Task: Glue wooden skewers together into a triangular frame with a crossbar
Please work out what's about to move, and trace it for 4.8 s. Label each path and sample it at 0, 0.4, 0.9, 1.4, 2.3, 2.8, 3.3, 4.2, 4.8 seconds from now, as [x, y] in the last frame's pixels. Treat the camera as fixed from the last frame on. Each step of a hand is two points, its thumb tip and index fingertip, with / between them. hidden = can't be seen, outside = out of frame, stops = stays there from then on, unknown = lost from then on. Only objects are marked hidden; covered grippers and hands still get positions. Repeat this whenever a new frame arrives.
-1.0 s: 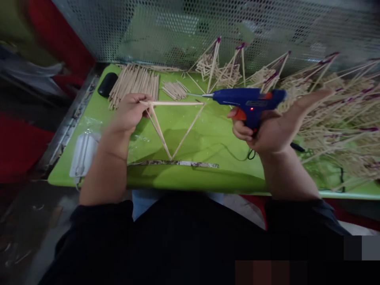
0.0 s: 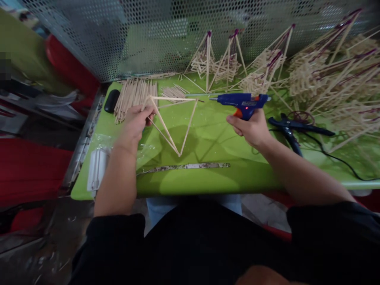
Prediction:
blue hot glue gun: [242, 103] [242, 105] [230, 109] [228, 109] [224, 116] [222, 122] stops
triangular wooden skewer frame: [174, 120] [178, 118] [169, 109] [154, 90] [173, 105] [191, 125] [209, 149] stops
left hand: [154, 106]/[151, 113] [156, 107]/[155, 113] [158, 106]/[158, 111] [151, 101]/[152, 107] [163, 110]/[160, 115] [176, 119]/[176, 125] [191, 132]/[191, 137] stops
right hand: [223, 117]/[236, 115] [218, 122]/[237, 125] [218, 111]/[228, 119] [224, 112]/[225, 119] [221, 119]/[224, 123] [225, 120]/[231, 117] [218, 134]/[217, 136] [221, 132]/[221, 136] [221, 133]/[224, 137]

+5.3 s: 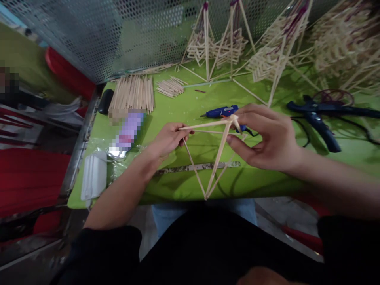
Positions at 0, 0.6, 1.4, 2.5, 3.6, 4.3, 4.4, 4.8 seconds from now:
triangular wooden skewer frame: [216, 149] [219, 161] [215, 165] [213, 164] [215, 170] [216, 162] stops
left hand: [192, 129]/[192, 137] [198, 133]/[195, 141] [201, 136]/[196, 143] [200, 137]/[194, 144] [211, 152]/[205, 138] [201, 151]/[202, 147] [202, 149]/[203, 147] [204, 148]/[203, 148]
right hand: [228, 138]/[222, 130] [238, 154]/[226, 151] [219, 179]/[213, 155] [220, 179]/[221, 168] [221, 193]/[214, 163] [234, 149]/[228, 151] stops

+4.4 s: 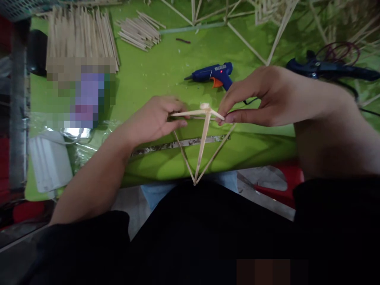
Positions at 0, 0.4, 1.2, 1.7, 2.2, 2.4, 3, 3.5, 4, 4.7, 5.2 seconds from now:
left hand: [187, 123]/[188, 121] [189, 121]/[188, 121] [187, 121]/[187, 121] [188, 119]/[188, 121] [189, 120]/[189, 122] [187, 119]/[188, 121] [201, 128]/[196, 110] [209, 123]/[209, 105] [207, 124]/[208, 110] [198, 129]/[203, 108] [192, 140]/[168, 140]

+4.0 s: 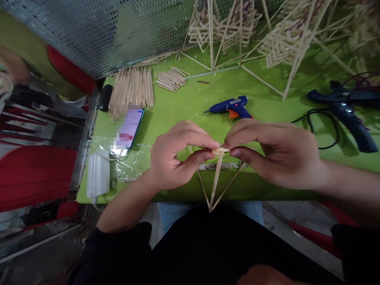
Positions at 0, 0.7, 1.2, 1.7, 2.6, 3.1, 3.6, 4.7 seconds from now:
triangular wooden skewer frame: [216, 171] [216, 171] [216, 168] [216, 168] [211, 165] [214, 164] [213, 164] [215, 170]
left hand: [220, 162]/[221, 149] [213, 165]/[217, 149] [208, 175]/[189, 170] unknown
right hand: [229, 152]/[224, 155] [228, 154]/[223, 156] [238, 143]/[233, 148] [253, 139]/[249, 142] [251, 149]/[249, 147] [252, 148]/[251, 146] [259, 134]/[252, 133] [228, 176]/[215, 151]

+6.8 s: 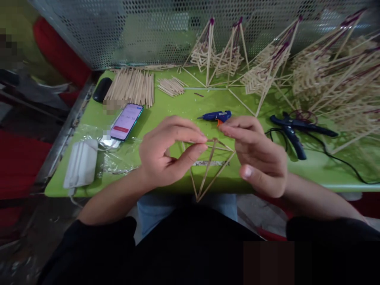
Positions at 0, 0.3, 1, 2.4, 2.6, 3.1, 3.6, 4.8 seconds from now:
left hand: [207, 145]/[209, 143] [192, 133]/[201, 126] [179, 102]/[178, 97] [206, 154]/[208, 132] [210, 152]/[210, 133] [214, 155]/[211, 140] [219, 154]/[215, 145] [211, 149]/[208, 150]

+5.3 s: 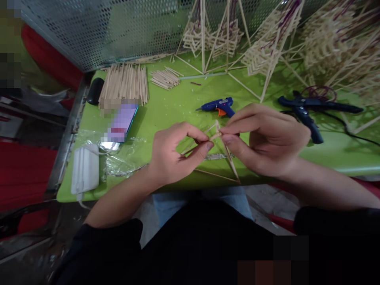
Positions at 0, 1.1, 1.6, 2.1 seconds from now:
right hand: [223, 138]/[219, 138] [221, 141]/[226, 141] [239, 132]/[239, 137] [238, 134]/[238, 135]

